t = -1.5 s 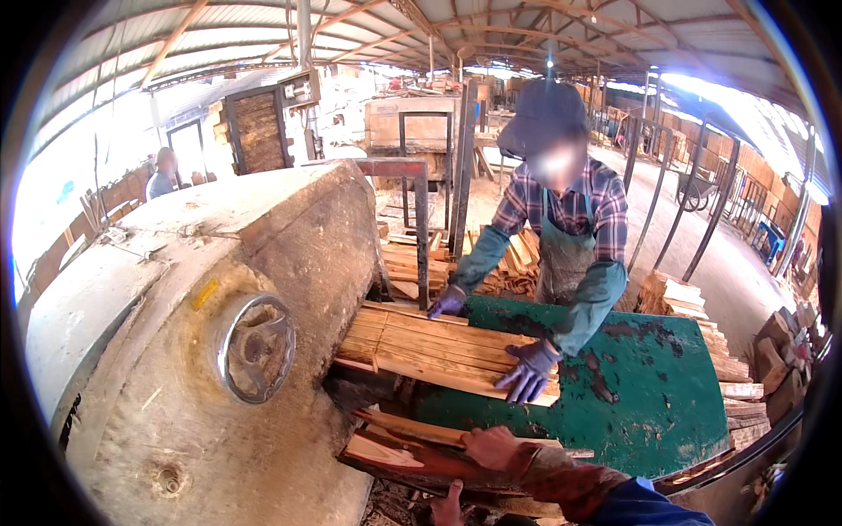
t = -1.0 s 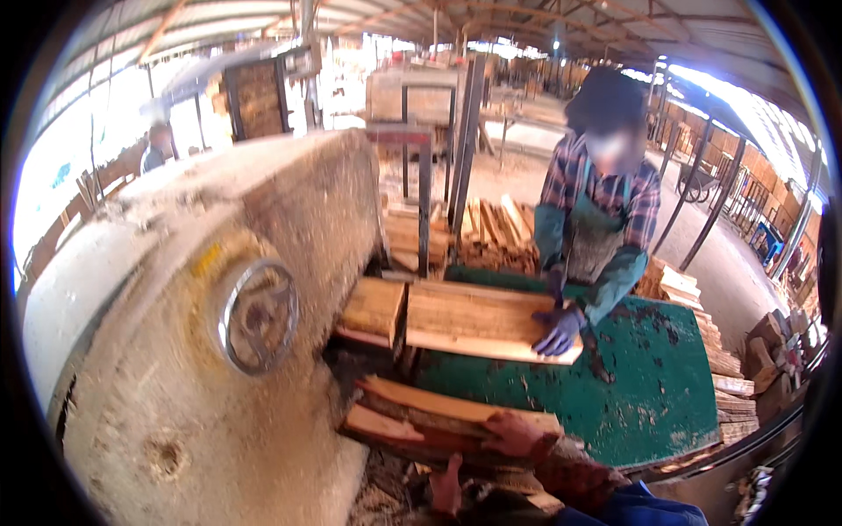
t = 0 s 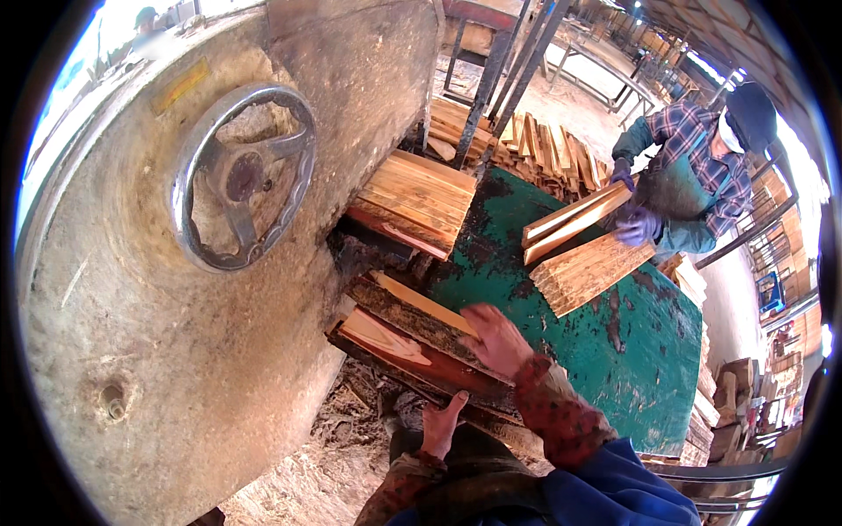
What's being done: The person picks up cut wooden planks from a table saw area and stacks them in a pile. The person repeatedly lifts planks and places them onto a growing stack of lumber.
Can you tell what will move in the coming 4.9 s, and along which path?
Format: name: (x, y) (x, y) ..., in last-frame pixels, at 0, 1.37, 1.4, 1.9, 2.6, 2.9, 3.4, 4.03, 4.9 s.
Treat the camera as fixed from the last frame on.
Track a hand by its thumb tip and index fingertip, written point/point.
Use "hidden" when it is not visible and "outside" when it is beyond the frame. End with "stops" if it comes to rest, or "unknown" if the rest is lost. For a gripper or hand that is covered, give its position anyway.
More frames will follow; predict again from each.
bundle of bark-covered slabs: (428, 355) (451, 358) (453, 361) (455, 366) (455, 367) (453, 368) (449, 365) (447, 363) (442, 374)
reddish wood slab: (397, 231) (464, 301) (466, 306) (486, 321) (562, 351) (611, 372) (659, 363) stops
curved pale wood slab: hidden (477, 183) (477, 183) (477, 183) (477, 183) (477, 183) (497, 191) (526, 193) (450, 331)
left hand: (464, 394)/(456, 389) (459, 393)/(449, 384) (457, 393)/(447, 383) (450, 391)/(437, 382) (448, 395)/(430, 392) (444, 402)/(432, 397) (451, 405)/(432, 403) (462, 401)/(450, 391) (469, 394)/(458, 386)
right hand: (465, 341)/(466, 311) (535, 329)/(543, 335) (538, 333)/(546, 338) (554, 356)/(558, 355) (625, 395)/(632, 390) (657, 399)/(670, 392) (540, 216)/(547, 202) (569, 246)/(581, 221) (488, 343)/(485, 308)

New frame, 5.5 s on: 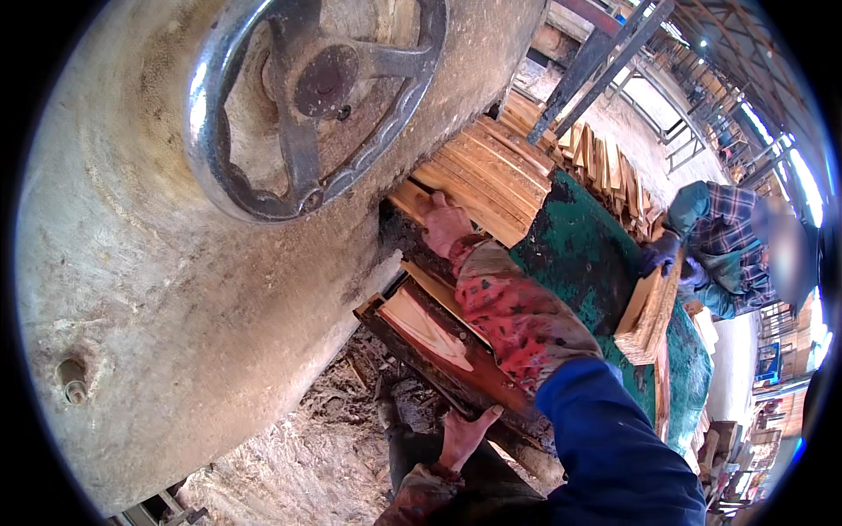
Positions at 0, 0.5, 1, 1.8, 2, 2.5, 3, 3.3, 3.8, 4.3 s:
bundle of bark-covered slabs: (450, 362) (470, 375) (474, 378) (478, 390) (466, 398) (461, 412) (481, 442) (495, 460) (562, 486) outside
curved pale wood slab: (441, 295) (515, 346) (518, 347) (508, 369) (494, 385) (499, 421) (500, 442) (506, 460) (573, 502) outside
dark bark slab: (414, 203) (508, 266) (520, 337) (520, 341) (516, 359) (525, 392) (532, 427) (542, 450) (596, 499) outside
left hand: (499, 408)/(488, 397) (487, 406)/(472, 393) (475, 405)/(460, 394) (434, 410)/(431, 395) (412, 408)/(429, 394) (410, 401)/(433, 399) (445, 443)/(467, 431) (458, 465)/(477, 452) (515, 478)/(523, 475) (579, 523)/outside
right hand: (427, 233)/(421, 204) (561, 320)/(558, 304) (564, 361)/(560, 358) (515, 396)/(528, 360) (504, 421)/(523, 384) (480, 457)/(510, 428) (486, 479)/(494, 440) (498, 505)/(506, 465) outside/(556, 519) outside

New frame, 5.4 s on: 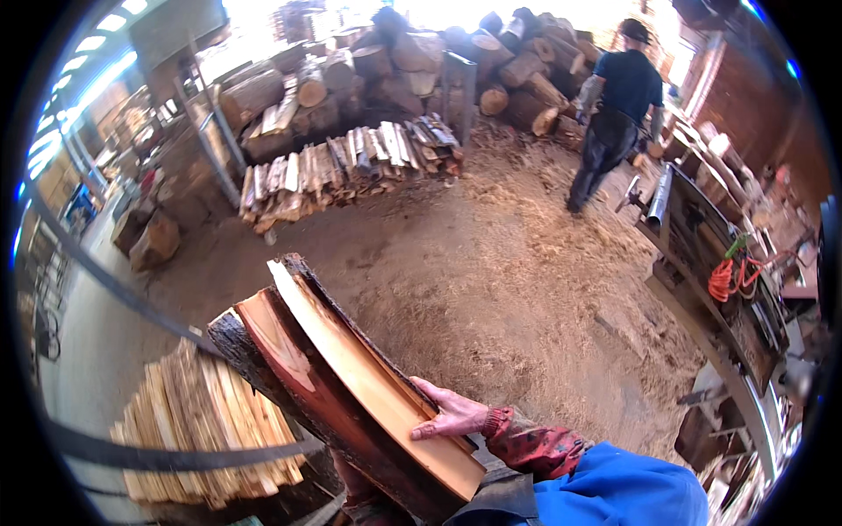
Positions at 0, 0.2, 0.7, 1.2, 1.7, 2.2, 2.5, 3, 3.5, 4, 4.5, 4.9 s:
bundle of bark-covered slabs: (345, 388) (349, 326) (365, 198) (362, 157) (373, 127) (385, 130) (389, 121) (405, 136) stops
curved pale wood slab: (368, 381) (374, 328) (376, 205) (373, 163) (385, 133) (395, 133) (399, 125) (412, 138) stops
dark bark slab: (366, 346) (377, 293) (383, 185) (384, 146) (393, 122) (401, 132) (405, 123) hidden hidden hidden hidden hidden
left hand: (329, 438)/(352, 413) (325, 375)/(356, 357) unknown
right hand: (413, 435)/(412, 375) (406, 380)/(415, 328) (397, 232)/(403, 215) (381, 169)/(398, 166) (390, 139)/(406, 140) (400, 133)/(413, 146) (403, 125)/(415, 134) (415, 154)/(426, 143) (418, 164)/(423, 152) (411, 207)/(419, 215) (426, 210)/(434, 219) (404, 280)/(403, 291)

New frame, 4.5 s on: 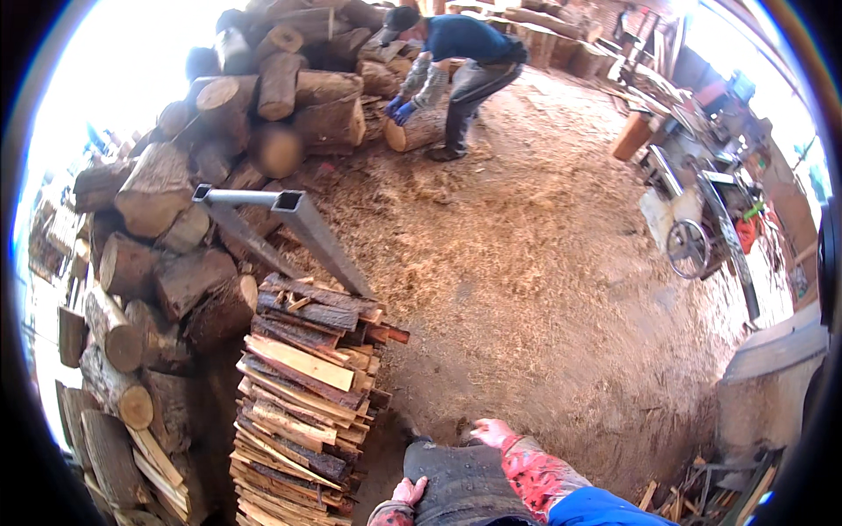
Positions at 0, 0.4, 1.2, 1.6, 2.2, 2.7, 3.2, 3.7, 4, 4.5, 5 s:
pale wood plank: hidden hidden hidden hidden hidden hidden hidden hidden (743, 502) (749, 491) (761, 474)
left hand: (427, 477)/(408, 482) (424, 468)/(404, 472) (511, 438)/(489, 432) (575, 431)/(557, 426) (659, 378)/(654, 379) (669, 410)/(666, 410) (710, 394)/(707, 395) (741, 425)/(737, 427) (747, 457)/(743, 459) (749, 480)/(746, 483) (753, 474)/(750, 476)
right hand: (472, 435)/(478, 424) (536, 488)/(540, 490) (528, 514)/(523, 515) (577, 489)/(571, 490) (611, 499)/(605, 501) (659, 493)/(653, 497) (705, 484)/(700, 489) (737, 495)/(737, 501) (732, 505)/(736, 510) (739, 494)/(738, 499) (751, 482)/(750, 484)

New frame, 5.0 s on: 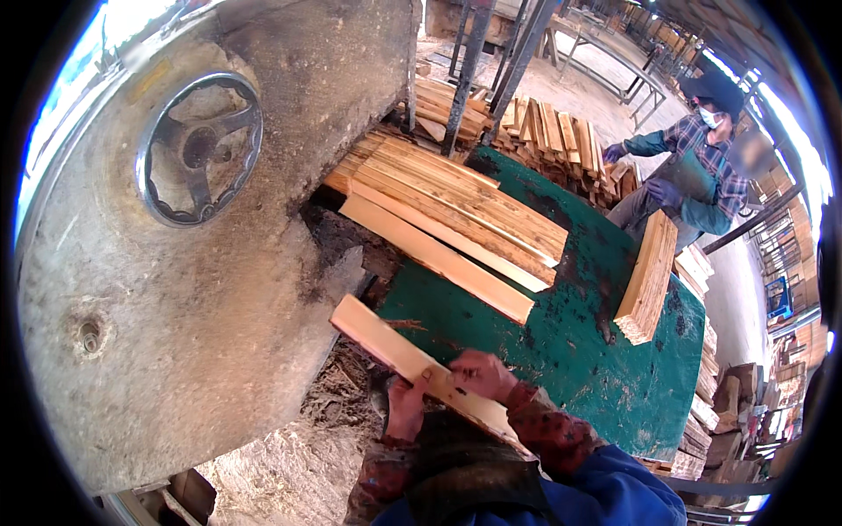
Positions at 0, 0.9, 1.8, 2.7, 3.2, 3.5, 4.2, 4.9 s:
pale wood plank: (434, 379) (411, 330) (401, 313) (400, 316) (400, 315) (399, 313) (396, 308) hidden
pale wood plank: (437, 258) (411, 341) (386, 334) (390, 343) (414, 346) (391, 337) (382, 322) (407, 330)
orange-brown wood slab: hidden (351, 190) (371, 196) (378, 238) (433, 302) (434, 345) (434, 350) (435, 354)
red-brown slab with pale tip: hidden hidden hidden hidden (528, 209) (528, 209) (543, 228) (556, 241)
left hand: (428, 373)/(427, 365) (421, 345)/(412, 338) (432, 345)/(424, 342) (434, 345)/(425, 340) (418, 342)/(418, 341) (415, 344)/(416, 345) (423, 345)/(417, 345) (412, 351)/(398, 346)
right hand: (456, 377)/(457, 364) (471, 389)/(461, 360) (398, 240)/(419, 213) (429, 268)/(436, 259) (508, 358)/(510, 353) (507, 386)/(509, 379) (542, 237)/(550, 226) (556, 280)/(566, 260)

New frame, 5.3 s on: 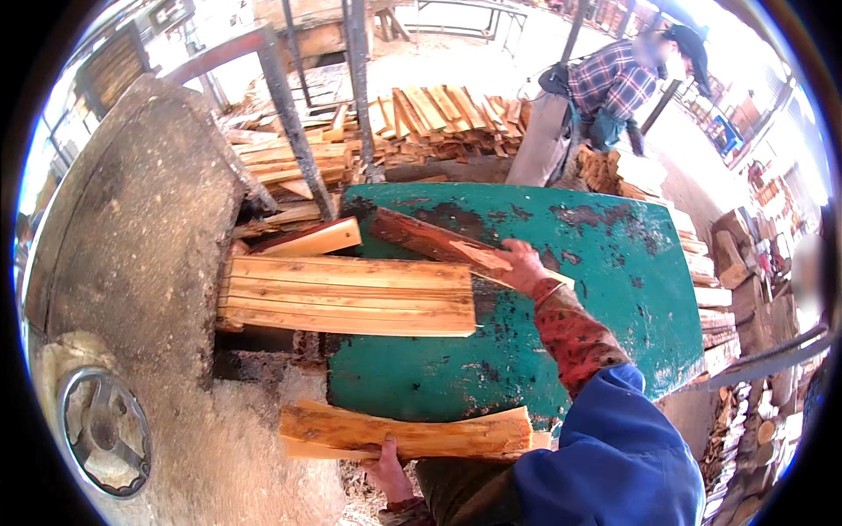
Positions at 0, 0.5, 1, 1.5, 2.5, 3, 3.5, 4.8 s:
pale wood plank: hidden hidden (329, 409) (343, 409) (353, 412) (343, 413) (343, 414) hidden
orange-brown wood slab: (405, 433) (399, 434) (399, 430) (404, 431) (378, 433) (371, 432) stops
pale slab with dark red bark: (305, 238) (310, 245) (329, 229) (355, 340) (412, 430) (401, 431) (416, 432) (410, 433)
narrow bark-backed plank: hidden (238, 334) (238, 334) (238, 334) (238, 334) (272, 359) (298, 382) (365, 433)
left hand: (388, 437)/(378, 437) (399, 435)/(396, 442) (398, 433)/(398, 439) (400, 432)/(396, 431) (402, 429)/(398, 427) stops
right hand: (490, 274)/(492, 251) (340, 242)/(329, 221) (357, 236)/(352, 227) (405, 353)/(408, 327) (347, 347)/(350, 311) (338, 357)/(338, 335) (387, 382)/(384, 368) (448, 450)/(437, 415)

